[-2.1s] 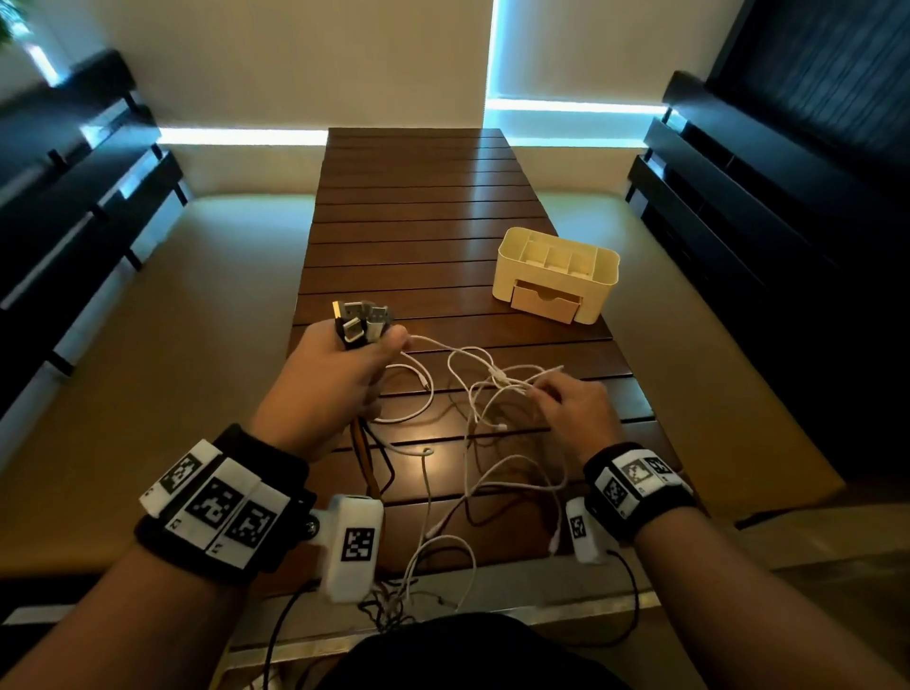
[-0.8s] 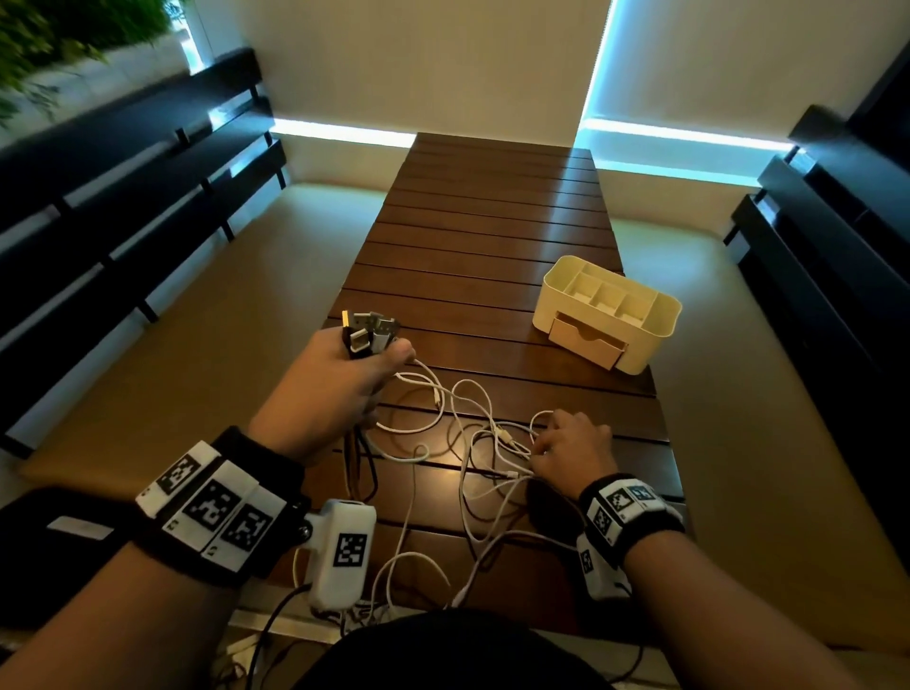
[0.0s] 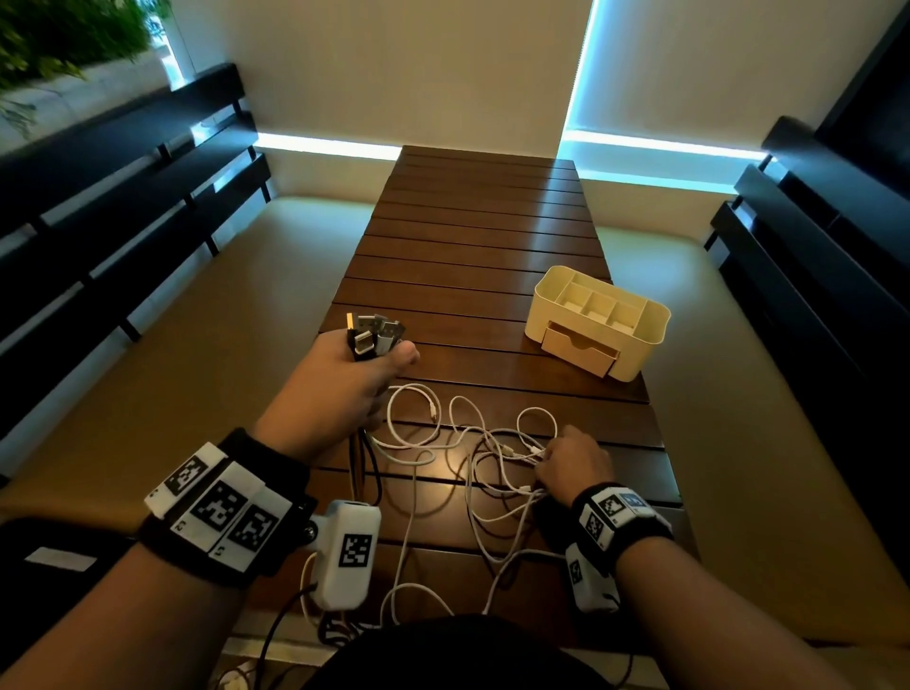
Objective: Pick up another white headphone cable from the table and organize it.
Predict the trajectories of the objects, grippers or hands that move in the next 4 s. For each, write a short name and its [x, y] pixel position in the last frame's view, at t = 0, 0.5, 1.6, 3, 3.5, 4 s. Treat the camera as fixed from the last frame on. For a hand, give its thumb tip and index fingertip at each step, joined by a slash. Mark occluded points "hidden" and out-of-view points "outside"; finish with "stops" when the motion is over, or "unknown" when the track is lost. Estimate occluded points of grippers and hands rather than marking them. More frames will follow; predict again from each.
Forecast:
bundle of USB cables: [373, 339] [355, 334] [330, 344] [349, 338] [354, 334] [257, 289]
thick white cable: [495, 462] [502, 439] [498, 448] [414, 446] [413, 438] [448, 437]
left hand: [411, 347]/[410, 366] [394, 341]/[397, 359] [364, 351]/[372, 369] [389, 331]/[393, 359] [388, 315]/[408, 345] [300, 258]/[317, 305]
right hand: [540, 457]/[544, 459] [542, 400]/[541, 399] [539, 405]/[545, 418] [412, 413]/[414, 413] [409, 416]/[413, 409] [522, 437]/[517, 434]

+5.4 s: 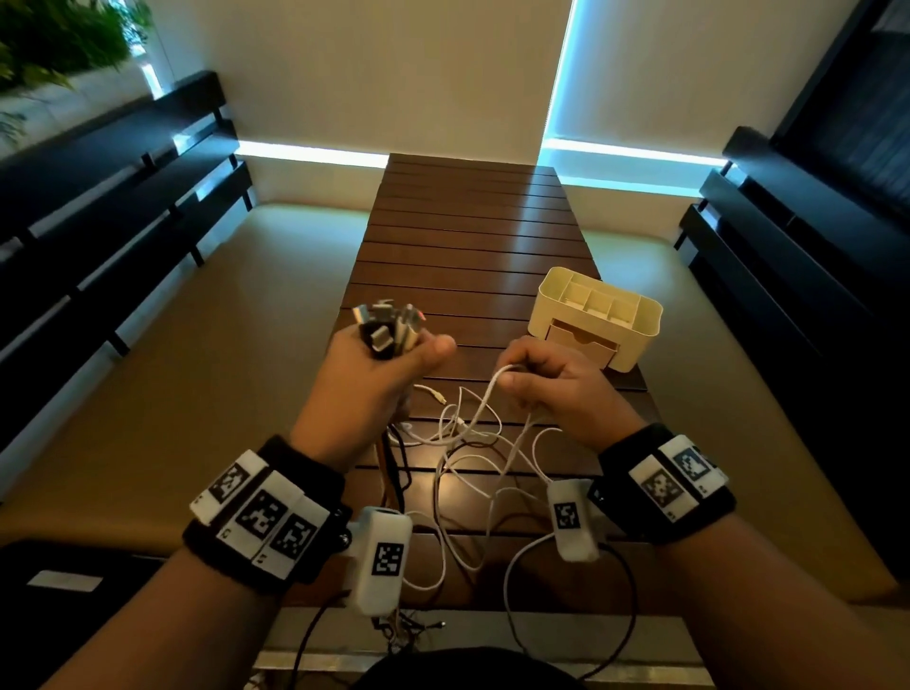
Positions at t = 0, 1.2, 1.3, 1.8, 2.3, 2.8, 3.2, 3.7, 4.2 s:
bundle of USB cables: [387, 333] [385, 406] [378, 389] [437, 368] [391, 356] [436, 359] [368, 325] [358, 309] [402, 334]
thick white cable: [476, 415] [484, 382] [475, 401] [484, 432] [483, 356] [480, 429] [471, 328] [449, 372] [454, 364]
left hand: [448, 339]/[429, 357] [409, 421]/[391, 437] [407, 395]/[396, 411] [476, 378]/[453, 394] [420, 366]/[412, 379] [468, 365]/[457, 383] [409, 339]/[398, 357] [389, 312]/[392, 316] [435, 343]/[431, 360]
right hand: [496, 376]/[496, 377] [495, 355]/[487, 367] [498, 377]/[492, 385] [466, 373]/[459, 376] [494, 353]/[486, 357] [470, 357]/[463, 360] [503, 337]/[494, 349] [467, 373]/[459, 375] [464, 378]/[468, 376]

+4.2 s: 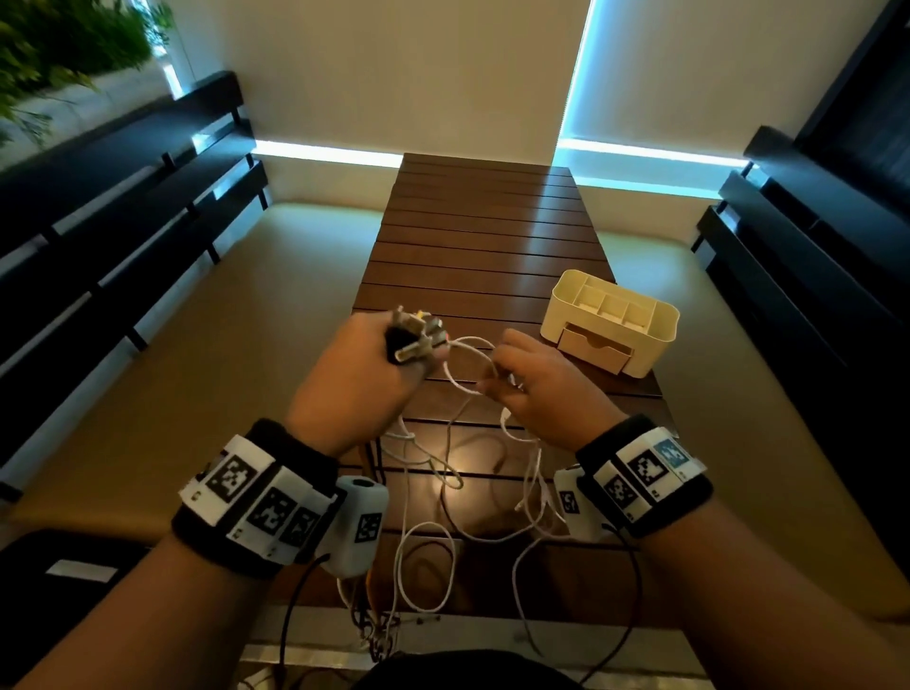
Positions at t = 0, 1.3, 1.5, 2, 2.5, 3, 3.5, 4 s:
bundle of USB cables: [415, 339] [325, 314] [325, 327] [430, 361] [462, 379] [383, 342] [427, 356] [448, 353]
thick white cable: [466, 370] [490, 277] [476, 337] [518, 412] [492, 470] [459, 357] [458, 479] [474, 487]
left hand: [448, 348]/[444, 366] [367, 304]/[362, 342] [365, 325]/[357, 358] [464, 362]/[459, 368] [496, 397]/[482, 418] [425, 352]/[418, 373] [463, 377]/[444, 399] [494, 372]/[464, 397]
right hand: [477, 383]/[480, 381] [546, 343]/[540, 349] [574, 318]/[560, 318] [522, 360]/[509, 328] [484, 375]/[481, 330] [495, 371]/[488, 383] [520, 365]/[508, 333] [511, 384]/[501, 385]

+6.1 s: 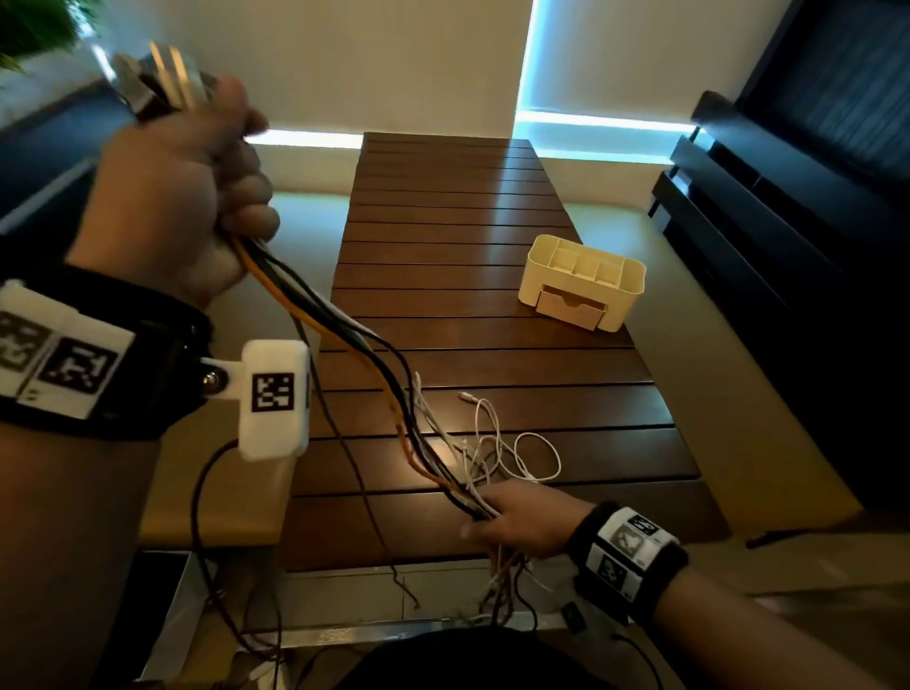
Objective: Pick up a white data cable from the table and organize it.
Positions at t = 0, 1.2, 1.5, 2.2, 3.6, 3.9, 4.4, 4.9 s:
bundle of USB cables: [270, 270] [231, 289] [237, 322] [270, 348] [329, 351] [315, 350] [283, 353] [240, 388]
thick white cable: [458, 455] [400, 368] [409, 426] [429, 458] [429, 204] [440, 226] [434, 394] [372, 443]
left hand: [236, 68]/[250, 126] [206, 139]/[212, 180] [216, 177]/[220, 212] [270, 212]/[276, 245] [331, 215]/[342, 248] [317, 209]/[325, 244] [291, 221]/[298, 257] [243, 252]/[251, 286]
right hand: [462, 532]/[474, 532] [418, 396]/[421, 413] [464, 407]/[468, 407] [484, 458]/[474, 444] [514, 280]/[509, 272] [523, 291]/[521, 283] [470, 519]/[443, 489] [440, 544]/[422, 501]

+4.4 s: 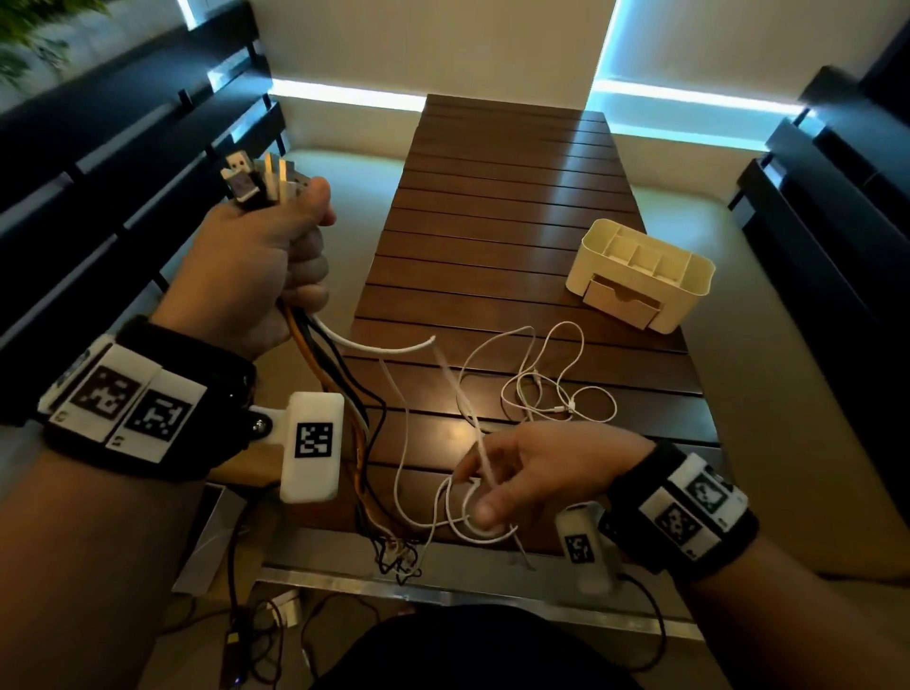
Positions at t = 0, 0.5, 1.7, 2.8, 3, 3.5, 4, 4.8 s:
bundle of USB cables: [301, 319] [256, 349] [318, 379] [359, 359] [378, 351] [362, 344] [333, 350] [307, 361]
thick white cable: [452, 381] [387, 419] [420, 429] [427, 430] [441, 426] [427, 418] [406, 420] [385, 429]
thin white data cable: [540, 381] [540, 381] [532, 388] [551, 346] [551, 346] [551, 346] [537, 338] [531, 353]
left hand: [322, 180]/[325, 219] [270, 209]/[274, 246] [351, 252]/[351, 285] [383, 235]/[389, 266] [403, 235]/[406, 265] [382, 229]/[388, 257] [350, 232]/[356, 260] [329, 240]/[336, 269]
right hand: [474, 515]/[452, 478] [447, 528]/[435, 481] [496, 507]/[523, 513] [566, 436]/[569, 450] [570, 416]/[576, 429] [478, 397]/[463, 368] [485, 407]/[478, 410] [454, 417]/[469, 409]

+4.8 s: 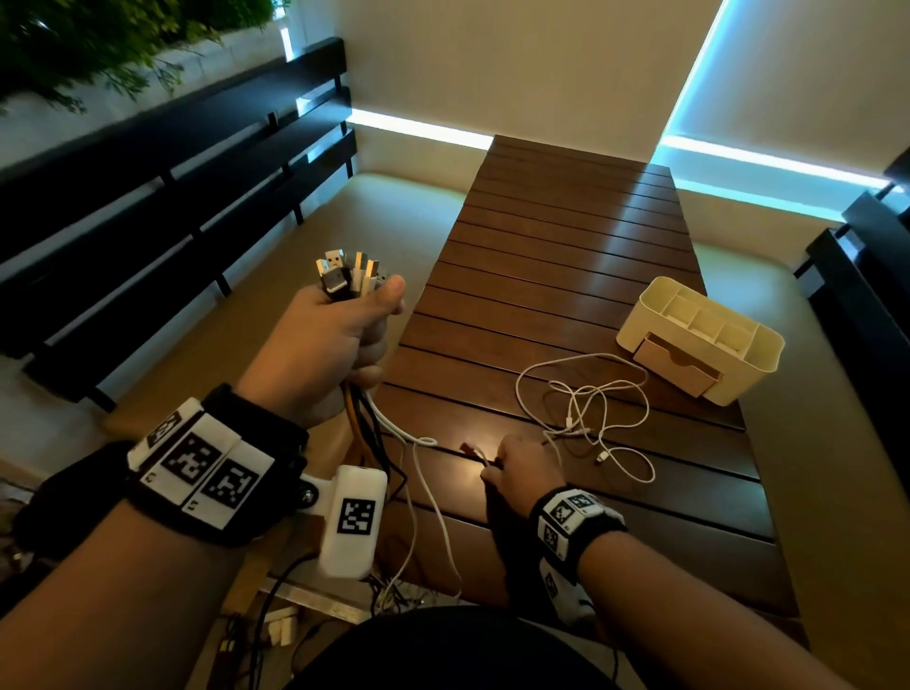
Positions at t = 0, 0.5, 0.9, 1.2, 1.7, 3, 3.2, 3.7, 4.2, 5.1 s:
bundle of USB cables: [357, 398] [370, 399] [388, 399] [428, 313] [424, 302] [463, 304] [456, 327] [521, 339] [483, 334] [456, 312]
thick white cable: [424, 481] [429, 477] [447, 482] [465, 484] [479, 490] [482, 502] [461, 490] [492, 487] [466, 474] [463, 484]
thin white data cable: [576, 410] [577, 396] [584, 393] [586, 398] [565, 408] [584, 425] [592, 421] [580, 441] [583, 402] [576, 423]
left hand: [396, 281]/[399, 309] [410, 285]/[409, 312] [435, 289]/[434, 316] [486, 313]/[473, 335] [472, 289]/[472, 305] [510, 326]/[495, 342] [489, 341]/[480, 349] [544, 352]/[541, 351] [503, 351]/[504, 350] [476, 325]/[481, 316]
right hand: [486, 463]/[502, 457] [514, 422]/[512, 415] [525, 422]/[525, 417] [497, 381]/[493, 376] [482, 417]/[478, 427] [586, 379]/[571, 388] [590, 364]/[582, 370] [543, 361]/[533, 359] [569, 348]/[559, 350] [560, 382]/[557, 390]

